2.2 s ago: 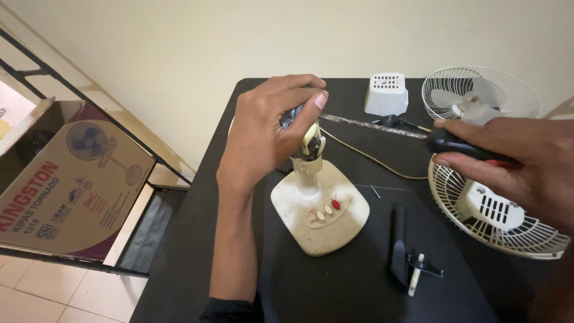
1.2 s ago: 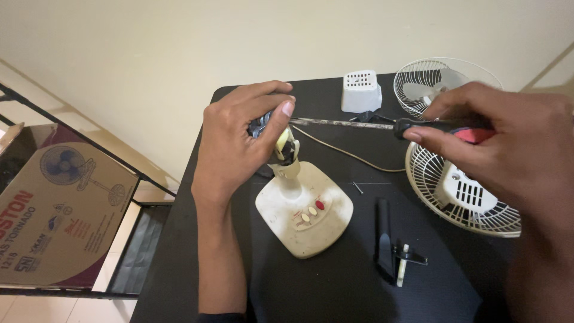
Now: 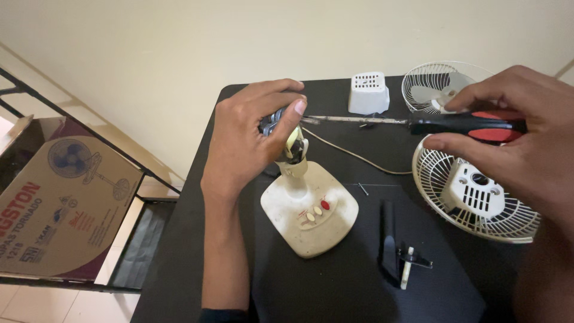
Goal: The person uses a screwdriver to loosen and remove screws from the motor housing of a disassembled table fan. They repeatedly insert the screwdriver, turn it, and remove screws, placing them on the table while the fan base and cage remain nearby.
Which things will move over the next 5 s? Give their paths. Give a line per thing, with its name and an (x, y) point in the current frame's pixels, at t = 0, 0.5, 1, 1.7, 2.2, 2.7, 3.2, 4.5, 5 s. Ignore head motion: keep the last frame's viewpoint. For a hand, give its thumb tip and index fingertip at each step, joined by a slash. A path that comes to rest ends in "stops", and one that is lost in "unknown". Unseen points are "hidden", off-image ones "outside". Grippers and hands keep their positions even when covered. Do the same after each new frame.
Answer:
left hand: (303, 103)/(300, 100) (303, 103)/(300, 100) (322, 127)/(301, 105) stops
right hand: (433, 140)/(460, 105) (435, 137)/(447, 109) (460, 126)/(443, 112) (458, 123)/(443, 116) (445, 139)/(452, 95) (443, 143)/(455, 104) (451, 131)/(453, 121) (479, 115)/(450, 103) (464, 130)/(465, 96)

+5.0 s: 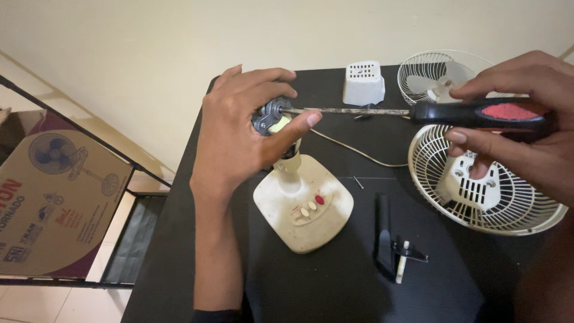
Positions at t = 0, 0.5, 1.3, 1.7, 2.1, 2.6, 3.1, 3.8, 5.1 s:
left hand: (318, 121)/(292, 98) (317, 120)/(291, 100) (320, 113)/(289, 102) (319, 113)/(288, 103) (321, 114)/(288, 103) (320, 113)/(287, 105) (322, 112)/(289, 103) (321, 113)/(288, 104) (281, 94)/(278, 77)
right hand: (463, 124)/(464, 88) (463, 123)/(460, 104) (452, 130)/(461, 94) (477, 97)/(452, 95) (456, 116)/(469, 75) (469, 103)/(455, 90) (467, 108)/(472, 81) (455, 124)/(466, 79) (458, 140)/(462, 89)

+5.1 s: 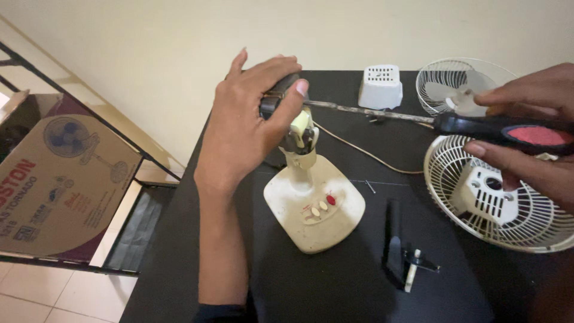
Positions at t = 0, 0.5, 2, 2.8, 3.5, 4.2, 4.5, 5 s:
red and black screwdriver: (439, 123) (445, 119) (444, 115) (445, 117) (444, 124) (432, 117) (441, 98) (430, 108)
right hand: (477, 144)/(485, 91) (485, 118)/(494, 92) (486, 127)/(506, 81) (487, 141)/(486, 106) (488, 121)/(476, 100) (493, 105)/(471, 91) (479, 128)/(502, 63) (473, 117)/(479, 89)

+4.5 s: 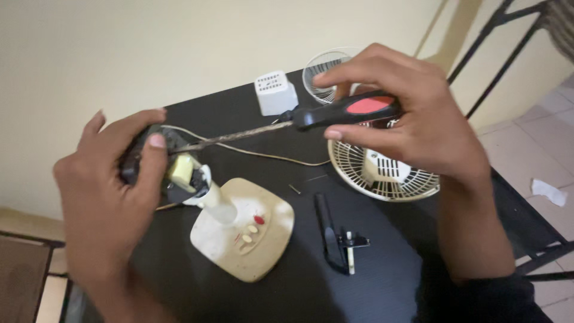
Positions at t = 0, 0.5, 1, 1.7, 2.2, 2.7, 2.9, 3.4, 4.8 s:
red and black screwdriver: (292, 122) (293, 128) (297, 130) (294, 129) (296, 129) (306, 122) stops
left hand: (157, 135)/(159, 118) (160, 136)/(160, 116) (162, 141)/(158, 121) stops
right hand: (332, 138)/(324, 84) (327, 128)/(325, 103) (333, 106)/(323, 111) (333, 107)/(327, 106) (333, 147)/(328, 105) (343, 126)/(336, 98) (344, 134)/(330, 98) (344, 129)/(335, 85) (340, 124)/(332, 75)

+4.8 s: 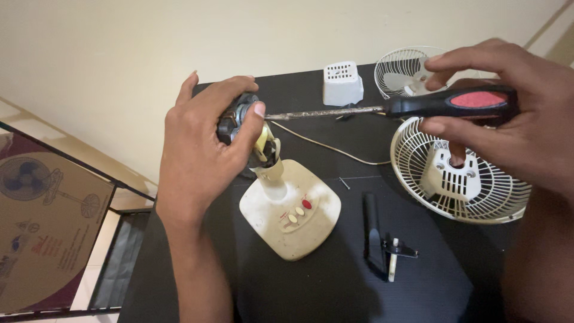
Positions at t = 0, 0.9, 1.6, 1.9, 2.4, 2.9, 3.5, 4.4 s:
red and black screwdriver: (390, 109) (393, 115) (393, 113) (393, 116) (391, 113) (392, 112) (391, 113) (413, 100)
right hand: (434, 115)/(437, 61) (440, 112)/(432, 75) (432, 117)/(435, 67) (449, 104)/(428, 70) (430, 129)/(429, 79) (439, 121)/(443, 69) (433, 124)/(434, 82) (452, 93)/(455, 67)

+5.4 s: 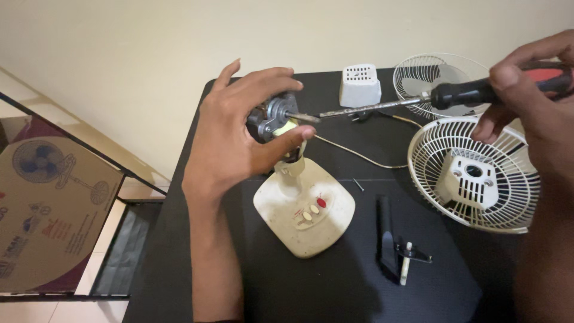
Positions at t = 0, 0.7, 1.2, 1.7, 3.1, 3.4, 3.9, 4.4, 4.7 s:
red and black screwdriver: (441, 96) (430, 137) (370, 122) (335, 111) (344, 109) (339, 113) (339, 114) (354, 107) (403, 107)
left hand: (308, 132)/(294, 89) (291, 122)/(292, 82) (282, 130)/(271, 83) (280, 128)/(264, 89) (282, 126)/(269, 88) (281, 126)/(268, 88) (282, 127)/(267, 89) (279, 129)/(265, 90) (292, 123)/(271, 85)
right hand: (504, 68)/(507, 69) (442, 98)/(454, 72) (339, 131)/(343, 119) (308, 124)/(311, 109) (307, 113)/(311, 100) (307, 121)/(306, 103) (303, 124)/(305, 105) (322, 119)/(323, 110) (366, 117)/(367, 105)

